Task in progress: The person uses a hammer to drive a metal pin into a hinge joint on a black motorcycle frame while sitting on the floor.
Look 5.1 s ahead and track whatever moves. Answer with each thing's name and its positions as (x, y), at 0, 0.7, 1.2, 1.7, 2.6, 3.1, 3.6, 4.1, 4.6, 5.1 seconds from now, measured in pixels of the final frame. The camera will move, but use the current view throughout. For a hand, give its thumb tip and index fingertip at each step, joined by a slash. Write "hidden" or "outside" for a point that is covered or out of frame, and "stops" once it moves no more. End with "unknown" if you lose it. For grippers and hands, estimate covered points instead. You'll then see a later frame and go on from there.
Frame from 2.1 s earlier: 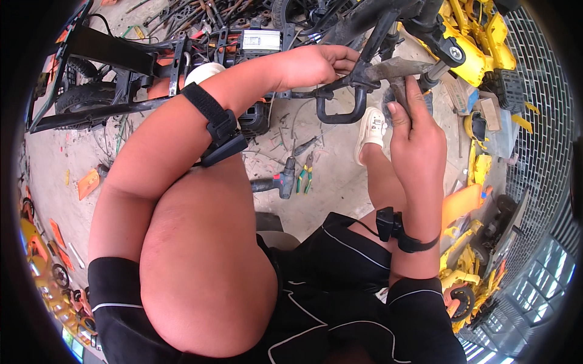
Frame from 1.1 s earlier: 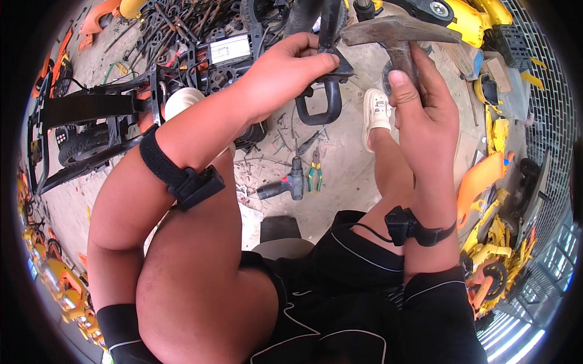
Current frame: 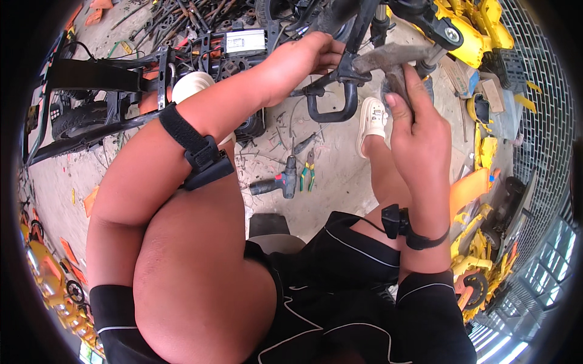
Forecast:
metal hammer with dark handle: (395, 76) (392, 74) (395, 81) (433, 77) (400, 82) (422, 80) (398, 74) (423, 95) (424, 79) (408, 77)
left hand: (325, 35)/(344, 51) (326, 41)/(346, 53) (328, 40)/(348, 53) (336, 42)/(351, 54) stops
right hand: (391, 98)/(401, 69) (390, 100)/(400, 69) (394, 99)/(410, 68) (414, 96)/(440, 64) (397, 102)/(416, 71) (411, 99)/(431, 72) (391, 92)/(406, 66) (417, 111)/(406, 109) (417, 86)/(413, 88) (397, 86)/(404, 92)

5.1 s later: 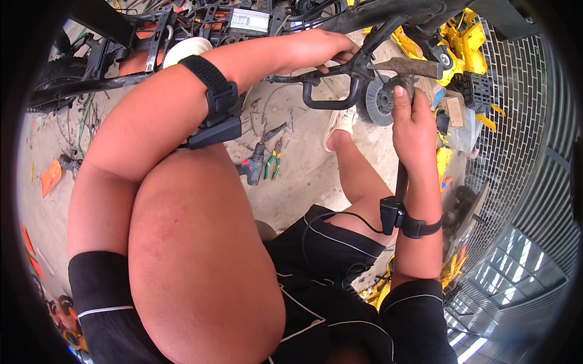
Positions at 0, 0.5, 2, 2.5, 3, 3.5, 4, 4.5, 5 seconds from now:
metal hammer with dark handle: (406, 84) (403, 84) (403, 86) (401, 85) (428, 87) (401, 85) (399, 87) (449, 95) (399, 90)
right hand: (398, 89)/(398, 95) (391, 88)/(398, 96) (393, 89)/(391, 103) (390, 90)/(390, 96) (416, 91)/(408, 98) (390, 89)/(396, 95) (383, 92)/(394, 98) (425, 94)/(425, 98) (388, 95)/(392, 103)

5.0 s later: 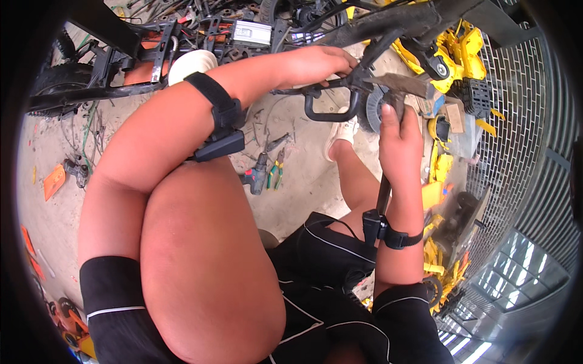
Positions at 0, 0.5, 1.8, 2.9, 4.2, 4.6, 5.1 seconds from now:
metal hammer with dark handle: (396, 101) (412, 118) (405, 111) (404, 113) (405, 110) (403, 108) (400, 107)
left hand: (348, 68)/(356, 68) (241, 0)/outside (233, 43)/(242, 35) (239, 47)/(242, 47) (353, 80)/(348, 73) (357, 82)/(354, 72) (356, 86)/(364, 76)
right hand: (386, 107)/(390, 114) (410, 117)/(397, 119) (399, 105)/(394, 107) (398, 105)/(393, 108) (395, 108)/(390, 107) (392, 108)/(388, 107) (388, 108)/(385, 106)

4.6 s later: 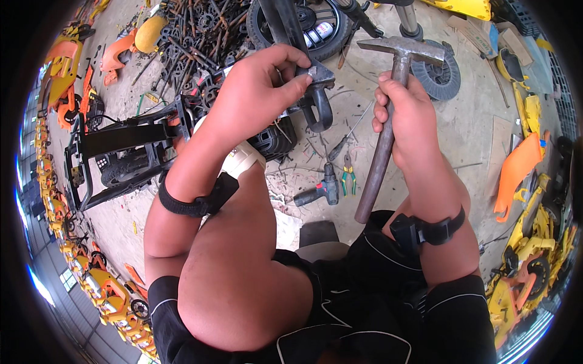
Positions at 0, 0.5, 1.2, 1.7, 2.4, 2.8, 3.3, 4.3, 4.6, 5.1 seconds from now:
metal hammer with dark handle: (400, 70) (395, 71) (393, 70) (398, 64) (369, 74) (352, 74) (373, 44) (364, 67) (367, 57) (362, 63)
left hand: (306, 82)/(302, 70) (309, 86)/(309, 69) (308, 73)/(303, 69) (302, 66)/(300, 60) (317, 91)/(296, 52) (336, 116)/(324, 72) (341, 121)/(328, 77) stops
right hand: (382, 78)/(382, 79) (376, 82)/(376, 80) (375, 84)/(375, 82) (391, 76)/(385, 68) (362, 93)/(373, 66) (349, 91)/(360, 66) (357, 73)/(373, 53) (352, 89)/(372, 79) (357, 79)/(371, 66) (357, 90)/(376, 79)

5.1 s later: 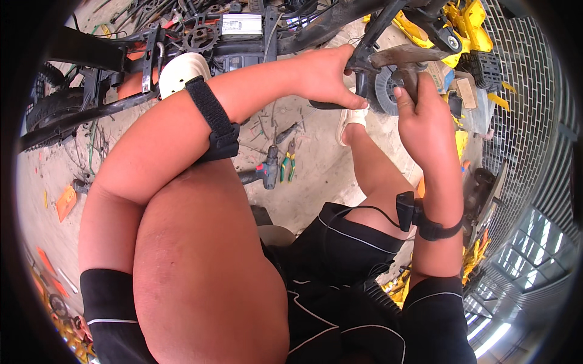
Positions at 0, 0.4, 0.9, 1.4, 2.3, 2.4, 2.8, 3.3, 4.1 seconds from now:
metal hammer with dark handle: (409, 76) (451, 75) (412, 75) (410, 74) (410, 77) (423, 75) (406, 80) (458, 84) (407, 83)
right hand: (398, 92)/(410, 91) (427, 81)/(431, 80) (401, 83)/(408, 81) (397, 89)/(409, 86) (398, 91)/(409, 89) (406, 88)/(413, 84) (389, 94)/(404, 89) (422, 89)/(433, 82) (397, 99)/(411, 95)

